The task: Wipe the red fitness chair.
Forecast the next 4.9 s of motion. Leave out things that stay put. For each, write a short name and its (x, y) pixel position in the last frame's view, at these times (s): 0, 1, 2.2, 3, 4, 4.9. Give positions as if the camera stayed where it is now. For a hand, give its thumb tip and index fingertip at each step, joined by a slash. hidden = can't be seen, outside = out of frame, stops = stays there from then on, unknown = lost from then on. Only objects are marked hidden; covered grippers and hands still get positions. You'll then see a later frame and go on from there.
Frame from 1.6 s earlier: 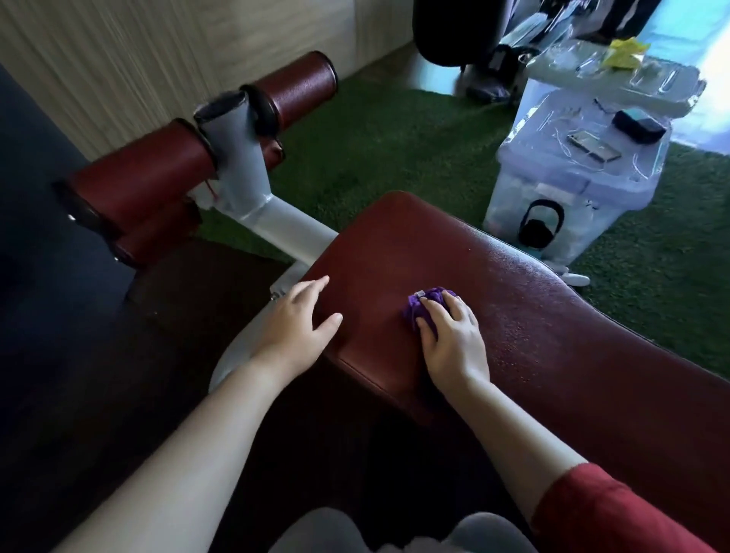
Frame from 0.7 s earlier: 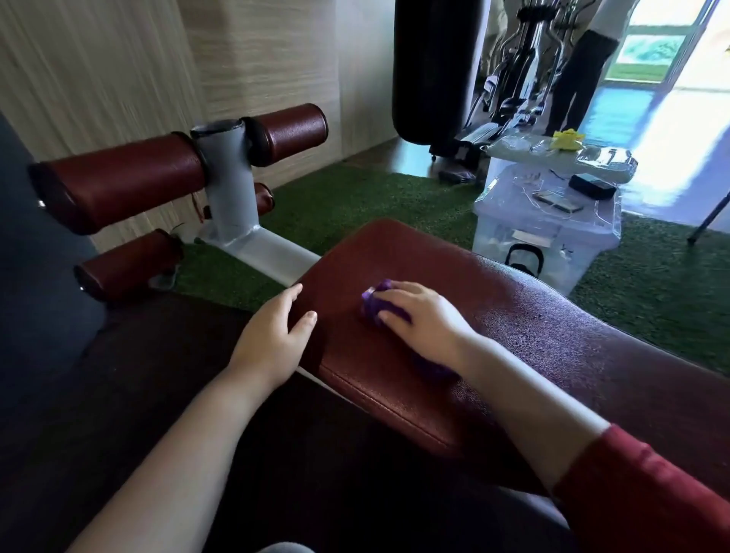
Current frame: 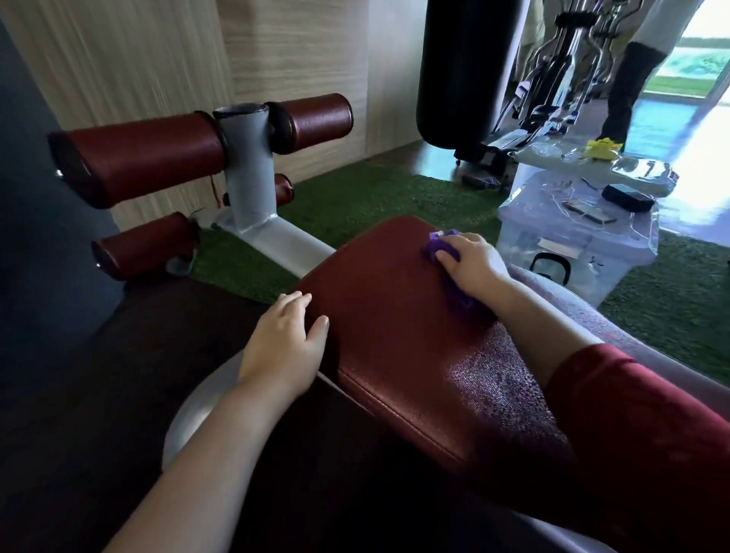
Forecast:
purple towel: (448, 260) (333, 298) (313, 284) (404, 225) (461, 254) (494, 338)
left hand: (322, 309)/(307, 285) (291, 305)/(283, 281) (287, 342)/(275, 302) (315, 294)/(312, 270) (382, 293)/(376, 267) (415, 309)/(400, 285)
right hand: (438, 257)/(440, 241) (327, 303)/(319, 281) (306, 286)/(296, 266) (399, 219)/(405, 206) (457, 247)/(463, 234) (498, 352)/(490, 328)

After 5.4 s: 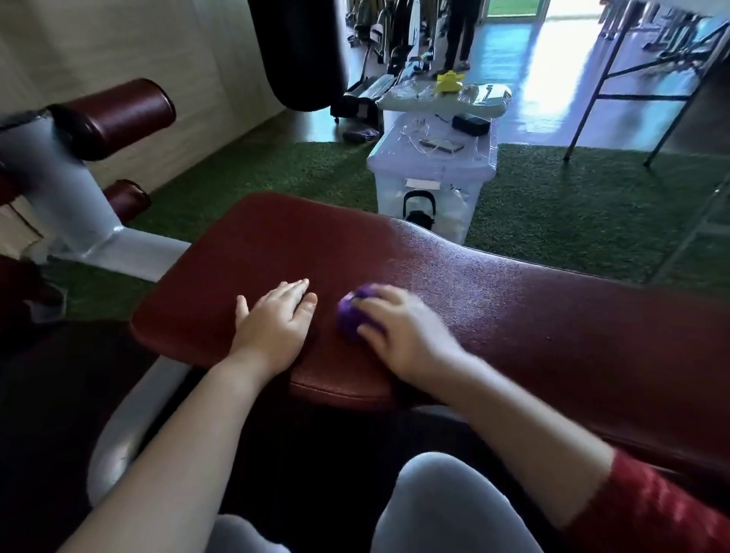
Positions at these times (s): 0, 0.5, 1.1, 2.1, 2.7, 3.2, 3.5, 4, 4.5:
purple towel: (359, 314) (523, 266) (550, 269) (586, 292) (633, 299) (599, 375) (612, 314) (622, 311) outside
left hand: (309, 293)/(306, 276) (405, 290)/(397, 268) (450, 301)/(438, 275) (447, 305)/(441, 277) (549, 325)/(531, 289) stops
right hand: (362, 330)/(358, 306) (521, 264)/(524, 253) (548, 270)/(546, 256) (582, 300)/(578, 282) (632, 292)/(629, 275) (601, 393)/(588, 362) (608, 314)/(604, 293) (616, 308)/(612, 292) outside

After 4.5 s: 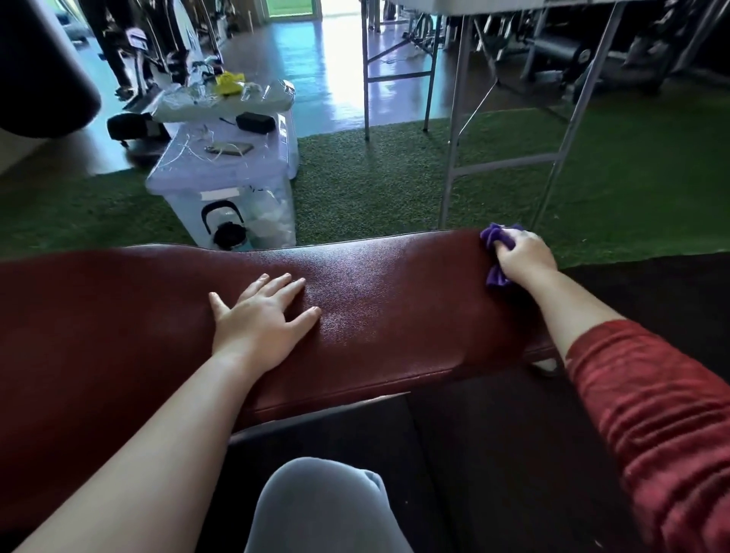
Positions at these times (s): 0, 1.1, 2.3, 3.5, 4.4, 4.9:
purple towel: (498, 249) (409, 328) (444, 290) (452, 299) (207, 365) (161, 357)
left hand: (320, 305)/(303, 274) (382, 298)/(372, 281) (383, 308)/(377, 284) (355, 299)/(356, 272) (120, 423)/(124, 380) (49, 427)/(41, 389)
right hand: (497, 242)/(502, 231) (411, 346)/(410, 323) (450, 305)/(440, 284) (447, 299)/(448, 283) (200, 382)/(203, 350) (150, 366)/(163, 341)

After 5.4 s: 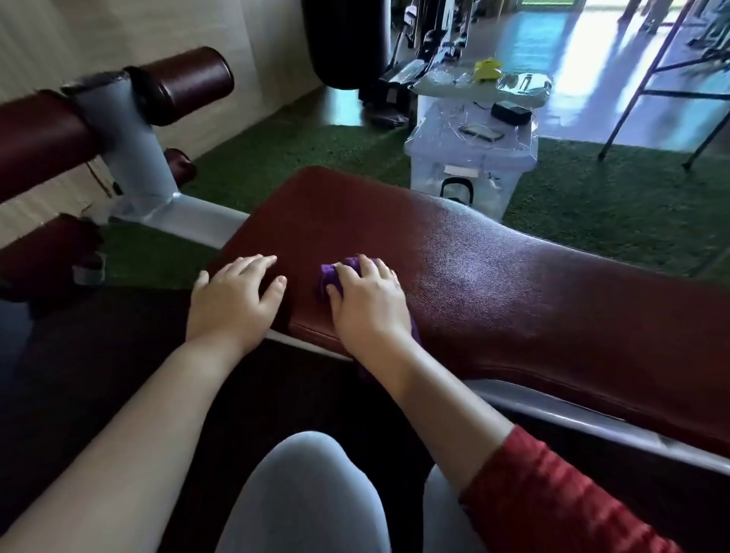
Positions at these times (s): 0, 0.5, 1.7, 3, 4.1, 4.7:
purple towel: (340, 279) (373, 249) (363, 197) (673, 298) outside outside
left hand: (279, 277)/(273, 256) (285, 261)/(279, 239) (306, 234)/(288, 215) (589, 298)/(576, 270) (687, 295)/(662, 275) outside
right hand: (334, 285)/(344, 266) (364, 244)/(368, 229) (356, 192)/(359, 179) (665, 307)/(663, 286) outside outside

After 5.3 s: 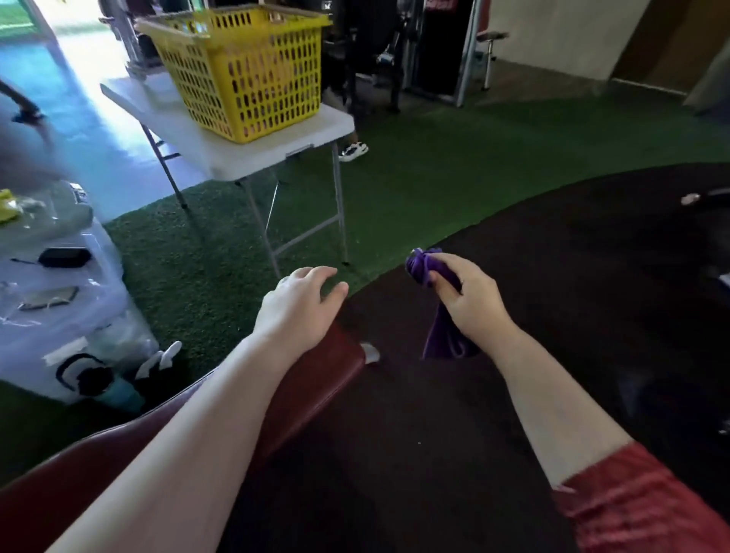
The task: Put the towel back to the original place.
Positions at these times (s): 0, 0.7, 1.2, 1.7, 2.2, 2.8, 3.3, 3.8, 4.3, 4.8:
purple towel: (439, 302) outside outside outside outside outside outside outside outside outside
left hand: (342, 280)/(334, 265) outside outside/(722, 125) (703, 70)/(697, 73) (714, 31)/(708, 35) outside outside outside outside outside
right hand: (431, 276)/(424, 257) outside outside outside outside outside outside outside outside outside

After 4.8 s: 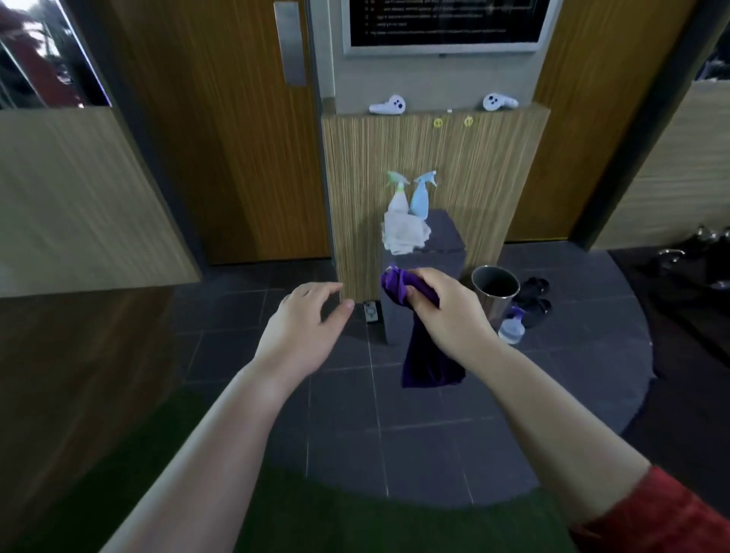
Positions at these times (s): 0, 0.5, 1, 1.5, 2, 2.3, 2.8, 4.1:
purple towel: (422, 328) (394, 160) (368, 109) (343, 100) (347, 111) (350, 112) (343, 108) (344, 108)
left hand: (349, 298)/(341, 279) (358, 145)/(352, 142) (336, 103)/(332, 102) (332, 95)/(331, 84) (338, 107)/(339, 104) (339, 112)/(338, 106) (330, 106)/(327, 104) (334, 108)/(336, 102)
right hand: (407, 288)/(400, 279) (386, 140)/(383, 142) (361, 98)/(363, 89) (339, 108)/(344, 96) (350, 124)/(356, 107) (365, 120)/(360, 106) (354, 114)/(353, 106) (360, 114)/(358, 109)

